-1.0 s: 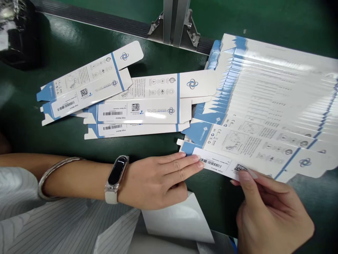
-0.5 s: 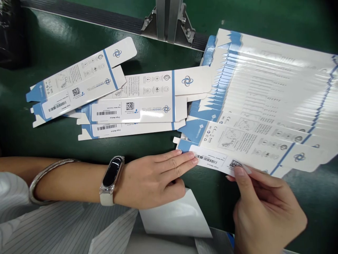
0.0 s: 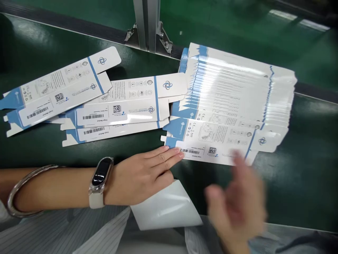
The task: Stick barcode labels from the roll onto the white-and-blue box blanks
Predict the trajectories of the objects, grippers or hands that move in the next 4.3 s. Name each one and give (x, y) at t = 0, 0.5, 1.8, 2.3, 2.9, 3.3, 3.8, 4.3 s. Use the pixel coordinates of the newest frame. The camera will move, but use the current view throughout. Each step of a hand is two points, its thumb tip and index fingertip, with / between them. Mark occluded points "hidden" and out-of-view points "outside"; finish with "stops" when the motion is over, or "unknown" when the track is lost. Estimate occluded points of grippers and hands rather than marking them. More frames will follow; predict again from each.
white-and-blue box blank: (218, 141) (218, 141) (229, 202) (211, 101) (103, 79) stops
white-and-blue box blank: hidden hidden (215, 224) (215, 224) (216, 198) (214, 143) (216, 140) (216, 140)
white label backing strip: (165, 208) (163, 209) (163, 238) (158, 219) (157, 239) (160, 229) (158, 186) (152, 229)
barcode label: (201, 150) (201, 150) (221, 211) (217, 128) (87, 92) stops
left hand: (167, 179)/(165, 176) (165, 176)/(168, 172) (159, 226)/(161, 214) (159, 218)/(160, 200) (160, 215)/(163, 204) (161, 204)/(166, 196) (164, 161)/(162, 155) (183, 225)/(184, 185)
right hand: (200, 180)/(233, 154) (197, 171)/(215, 147) (239, 213)/(249, 203) (238, 87)/(285, 21) (189, 168)/(211, 138) (194, 152)/(219, 129) (202, 202)/(207, 180) (195, 210)/(210, 184)

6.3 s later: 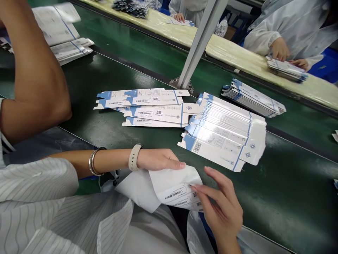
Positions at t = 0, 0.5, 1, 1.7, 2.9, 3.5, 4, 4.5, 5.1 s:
white-and-blue box blank: (215, 148) (215, 148) (215, 148) (215, 148) (215, 148) (220, 147) (200, 113) (150, 95) (150, 95)
white label backing strip: (166, 186) (173, 187) (180, 181) (182, 179) (172, 178) (172, 177) (161, 176) (173, 166) (177, 166)
barcode label: (180, 192) (219, 163) (209, 155) (208, 150) (210, 146) (207, 149) (187, 118) (137, 97) (137, 97)
left hand: (189, 165)/(173, 179) (180, 179)/(168, 172) (185, 173)/(187, 169) (183, 170)/(177, 165) (183, 169)/(182, 164) (184, 167)/(179, 162) (184, 172)/(180, 165) (188, 148)/(181, 152) (188, 148)/(180, 152)
right hand: (199, 193)/(196, 191) (230, 171)/(243, 164) (218, 158)/(229, 154) (216, 156)/(227, 152) (179, 167)/(192, 141) (231, 167)/(253, 167) (222, 129)/(231, 125) (194, 180)/(201, 163) (195, 178)/(200, 165)

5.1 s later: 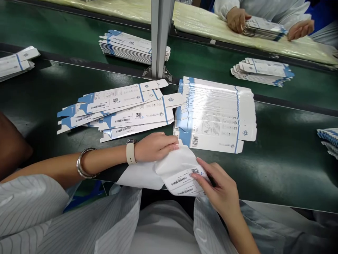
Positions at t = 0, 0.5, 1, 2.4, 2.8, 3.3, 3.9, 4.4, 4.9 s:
white label backing strip: (173, 169) (173, 171) (176, 182) (179, 180) (179, 178) (178, 179) (176, 180) (175, 180) (172, 180)
barcode label: (184, 177) (183, 182) (226, 155) (205, 143) stops
left hand: (180, 147)/(173, 153) (179, 148)/(174, 154) (180, 159)/(173, 161) (180, 164)/(175, 163) (179, 162)/(175, 163) (179, 161)/(174, 162) (180, 161)/(176, 161) (180, 160)/(181, 158) (179, 160)/(177, 159)
right hand: (195, 175)/(197, 161) (203, 183)/(201, 179) (237, 153)/(243, 149) (219, 144)/(225, 142) (218, 143)/(223, 140) (218, 143)/(222, 140) (225, 146)/(247, 137) (199, 163)/(209, 141) (237, 155)/(261, 147)

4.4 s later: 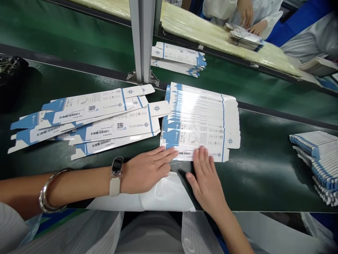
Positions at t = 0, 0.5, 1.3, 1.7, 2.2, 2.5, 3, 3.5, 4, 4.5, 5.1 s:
white-and-blue box blank: (198, 145) (202, 145) (170, 117) (132, 122) stops
white label backing strip: (161, 195) (158, 195) (151, 200) (161, 183) (163, 185) (175, 196) (163, 199) (165, 197) (167, 196) (165, 195) (169, 194)
barcode label: (189, 152) (191, 152) (158, 129) (123, 134) stops
barcode label: hidden hidden hidden (183, 204) (183, 205) (187, 182) (191, 154) (191, 150) stops
left hand: (167, 173)/(168, 169) (166, 173)/(164, 170) (167, 181)/(160, 179) (164, 152)/(161, 154) (164, 155)/(160, 158) (162, 157)/(158, 159) (165, 173)/(163, 171) unknown
right hand: (186, 173)/(195, 150) (222, 164)/(243, 155) (218, 138)/(228, 123) (193, 204)/(197, 174) (201, 199)/(201, 198) unknown

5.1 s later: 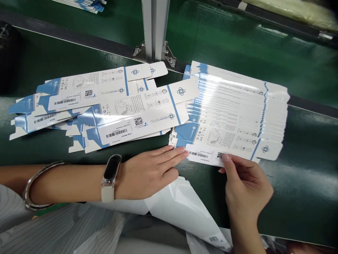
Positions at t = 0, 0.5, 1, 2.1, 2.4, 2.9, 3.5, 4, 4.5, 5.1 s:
white-and-blue box blank: (220, 144) (220, 144) (219, 145) (150, 118) (135, 112) stops
white label backing strip: (174, 205) (173, 205) (170, 202) (159, 197) (165, 186) (170, 180) (178, 217) (177, 205) (178, 203) (179, 202)
barcode label: (207, 155) (204, 154) (205, 156) (138, 133) (122, 128) stops
barcode label: hidden hidden hidden hidden hidden (202, 209) (219, 162) (209, 154) (208, 153) (206, 152)
left hand: (171, 175)/(172, 172) (172, 174)/(178, 165) (173, 171)/(177, 164) (175, 175)/(174, 167) (171, 152)/(167, 150) (167, 143)/(164, 145) (174, 179)/(172, 177) (172, 174)/(168, 175) (171, 173)/(168, 173) (172, 174)/(170, 172)
right hand: (225, 157)/(229, 156) (222, 157)/(223, 155) (216, 154)/(289, 153) unknown

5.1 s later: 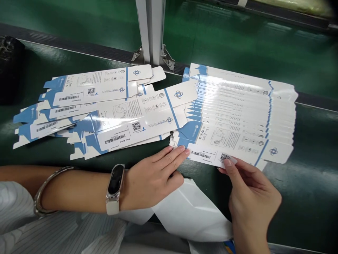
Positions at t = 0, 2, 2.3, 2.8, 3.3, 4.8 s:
white-and-blue box blank: (224, 145) hidden (108, 129) stops
white label backing strip: (182, 210) (163, 207) (164, 213) (182, 222) (181, 235) (162, 234)
barcode label: (210, 155) hidden (102, 140) stops
left hand: (175, 179)/(173, 178) (178, 183)/(176, 177) (176, 180)/(174, 175) (202, 190)/(203, 147) unknown

